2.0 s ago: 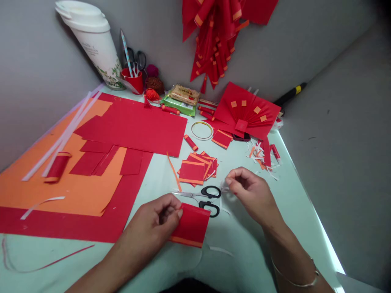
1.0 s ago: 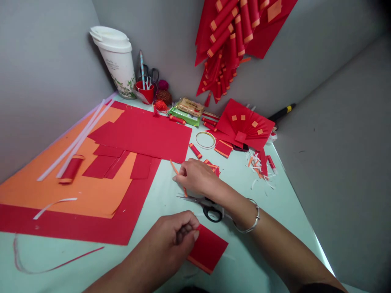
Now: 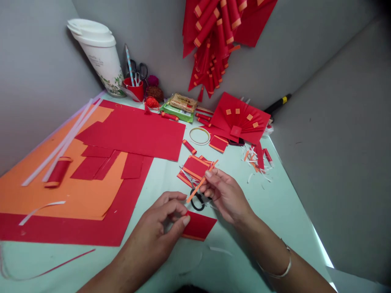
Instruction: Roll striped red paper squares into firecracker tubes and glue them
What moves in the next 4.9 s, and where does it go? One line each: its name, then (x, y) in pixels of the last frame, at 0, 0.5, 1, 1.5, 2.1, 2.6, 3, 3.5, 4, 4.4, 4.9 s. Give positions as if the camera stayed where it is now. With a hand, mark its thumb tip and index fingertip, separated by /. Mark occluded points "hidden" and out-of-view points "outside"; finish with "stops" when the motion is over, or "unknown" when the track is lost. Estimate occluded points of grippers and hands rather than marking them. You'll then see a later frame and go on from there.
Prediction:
red paper square with orange stripe: (199, 226) (201, 224) (200, 229) (201, 232) (202, 234) (203, 233) (203, 233) (203, 234) (195, 224) (188, 209) (187, 208)
thin orange paper strip: (201, 183) (200, 192) (206, 200) (195, 212) (194, 214) (199, 211) (207, 202) (204, 206) (201, 202) (192, 202) (189, 201)
left hand: (186, 215)/(187, 223) (191, 214)/(189, 223) (191, 218)/(189, 230) (192, 223)/(190, 234) (193, 224)/(194, 236) (193, 225)/(193, 237) (193, 224)/(192, 236) (194, 224)/(194, 236) (187, 211)/(186, 221) (181, 200)/(178, 200) (180, 201)/(177, 202)
right hand: (205, 170)/(206, 180) (203, 181)/(207, 181) (221, 190)/(219, 184) (198, 208)/(196, 214) (198, 213)/(195, 219) (205, 205)/(203, 211) (221, 183)/(217, 183) (212, 191)/(204, 180) (209, 200)/(209, 206) (202, 201)/(202, 206) (200, 202)/(198, 207)

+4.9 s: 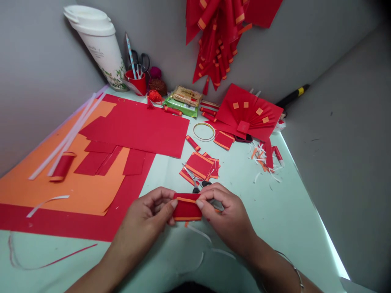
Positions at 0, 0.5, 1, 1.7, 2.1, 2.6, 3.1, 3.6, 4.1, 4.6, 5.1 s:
red paper square with orange stripe: (187, 208) (189, 204) (190, 203) (189, 208) (188, 208) (190, 209) (191, 209) (191, 209) (186, 209) (188, 214) (185, 216)
left hand: (180, 200)/(177, 201) (183, 200)/(179, 195) (184, 200)/(180, 197) (184, 198)/(181, 202) (183, 197)/(179, 201) (183, 198)/(180, 202) (184, 200)/(182, 204) (184, 199)/(182, 205) (177, 194)/(174, 202) (188, 202)/(183, 202) (185, 202)/(180, 209)
right hand: (201, 202)/(198, 207) (203, 200)/(199, 205) (202, 199)/(199, 205) (200, 202)/(201, 208) (198, 206)/(202, 214) (203, 200)/(206, 209) (205, 198)/(207, 207) (205, 197)/(208, 200) (205, 195)/(204, 188) (204, 201)/(206, 207) (199, 209)/(200, 214)

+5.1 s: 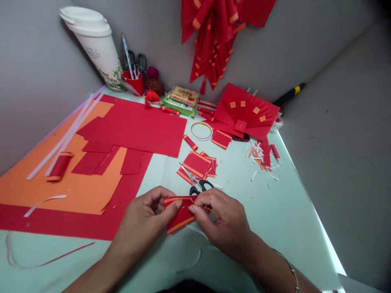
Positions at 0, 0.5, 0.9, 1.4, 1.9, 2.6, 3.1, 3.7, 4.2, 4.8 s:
red paper square with orange stripe: (181, 214) (179, 211) (183, 213) (182, 207) (183, 201) (187, 199) (188, 200) (188, 202) (186, 203) (187, 205)
left hand: (181, 200)/(177, 207) (179, 200)/(174, 205) (183, 200)/(181, 201) (182, 200)/(179, 203) (182, 199)/(178, 195) (183, 200)/(181, 190) (182, 194)/(186, 185) (183, 194)/(189, 187) (182, 193)/(187, 190) (183, 194)/(188, 191)
right hand: (195, 206)/(195, 212) (194, 209)/(195, 215) (201, 197)/(202, 203) (201, 199)/(201, 197) (201, 199)/(197, 198) (205, 196)/(202, 197) (203, 198)/(197, 198) (203, 198)/(197, 198) (203, 198)/(198, 198) (204, 196)/(199, 194)

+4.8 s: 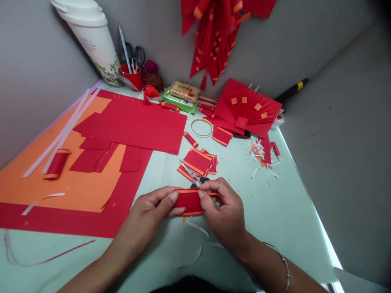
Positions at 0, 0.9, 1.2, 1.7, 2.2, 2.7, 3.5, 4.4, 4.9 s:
red paper square with orange stripe: (188, 203) (188, 203) (189, 203) (190, 205) (189, 204) (186, 210) (179, 224) (167, 216) (161, 207)
thin orange paper strip: (193, 191) (195, 190) (195, 189) (197, 191) (198, 194) (193, 199) (189, 207) (179, 189) (170, 179)
black-handled scissors: (195, 179) (195, 179) (195, 179) (195, 179) (195, 179) (195, 179) (195, 179) (195, 185) (200, 186)
left hand: (184, 192)/(188, 189) (183, 193)/(189, 189) (181, 193)/(187, 190) (183, 191)/(182, 195) (180, 197)/(180, 201) (182, 202)/(182, 209) (189, 207)/(183, 216) (172, 192)/(171, 191) (167, 184)/(164, 184)
right hand: (205, 194)/(200, 192) (207, 192)/(204, 190) (208, 193)/(207, 190) (208, 194)/(209, 190) (225, 179)/(226, 168) (199, 196)/(197, 203) (195, 209)/(189, 212) (201, 195)/(196, 181) (206, 198)/(199, 181)

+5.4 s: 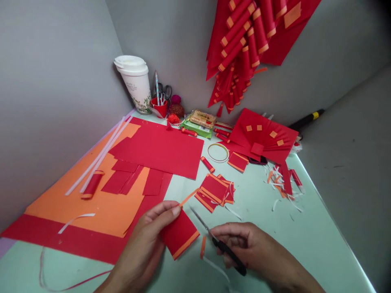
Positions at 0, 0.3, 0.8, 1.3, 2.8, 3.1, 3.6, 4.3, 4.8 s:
red paper square with orange stripe: (179, 234) (178, 233) (180, 235) (183, 235) (212, 239) (215, 234) (199, 218) (197, 211) (216, 217)
black-handled scissors: (215, 239) (214, 238) (211, 248) (211, 244) (224, 245) stops
left hand: (183, 206)/(178, 206) (182, 205)/(176, 205) (185, 208)/(179, 211) (187, 209)/(181, 211) (188, 230)/(193, 212) (199, 231)/(204, 228) (195, 216)/(185, 227) (191, 210)/(183, 218) (212, 209)/(208, 213)
right hand: (219, 259)/(208, 235) (218, 265)/(205, 237) (217, 266)/(197, 234) (220, 262)/(197, 235) (236, 230)/(228, 233) (222, 225)/(218, 224) (228, 199)/(230, 187) (258, 210)/(255, 207) (220, 196)/(231, 184)

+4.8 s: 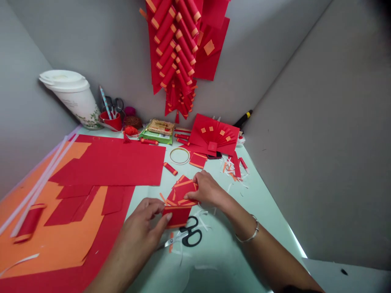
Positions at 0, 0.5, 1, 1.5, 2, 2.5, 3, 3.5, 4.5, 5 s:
red paper square with orange stripe: (176, 216) (179, 206) hidden hidden hidden hidden hidden hidden hidden hidden
stack of striped red paper squares: (183, 192) (185, 195) (181, 204) (180, 203) (180, 208) (179, 206) (181, 206) (179, 207) stops
left hand: (171, 211)/(169, 215) (176, 202)/(175, 198) (174, 204)/(169, 189) (178, 205)/(174, 190) (172, 221)/(181, 194) (171, 214)/(175, 192) (172, 221)/(179, 192) (172, 219)/(178, 193) (170, 216)/(178, 196) (171, 214)/(175, 194)
right hand: (186, 197)/(194, 185) (188, 199)/(187, 187) (182, 190)/(181, 192) (182, 209)/(175, 190) (193, 211)/(182, 205) (187, 209)/(182, 203) (189, 208)/(180, 204) (185, 212)/(176, 206) (187, 198)/(184, 202) (186, 202)/(179, 200)

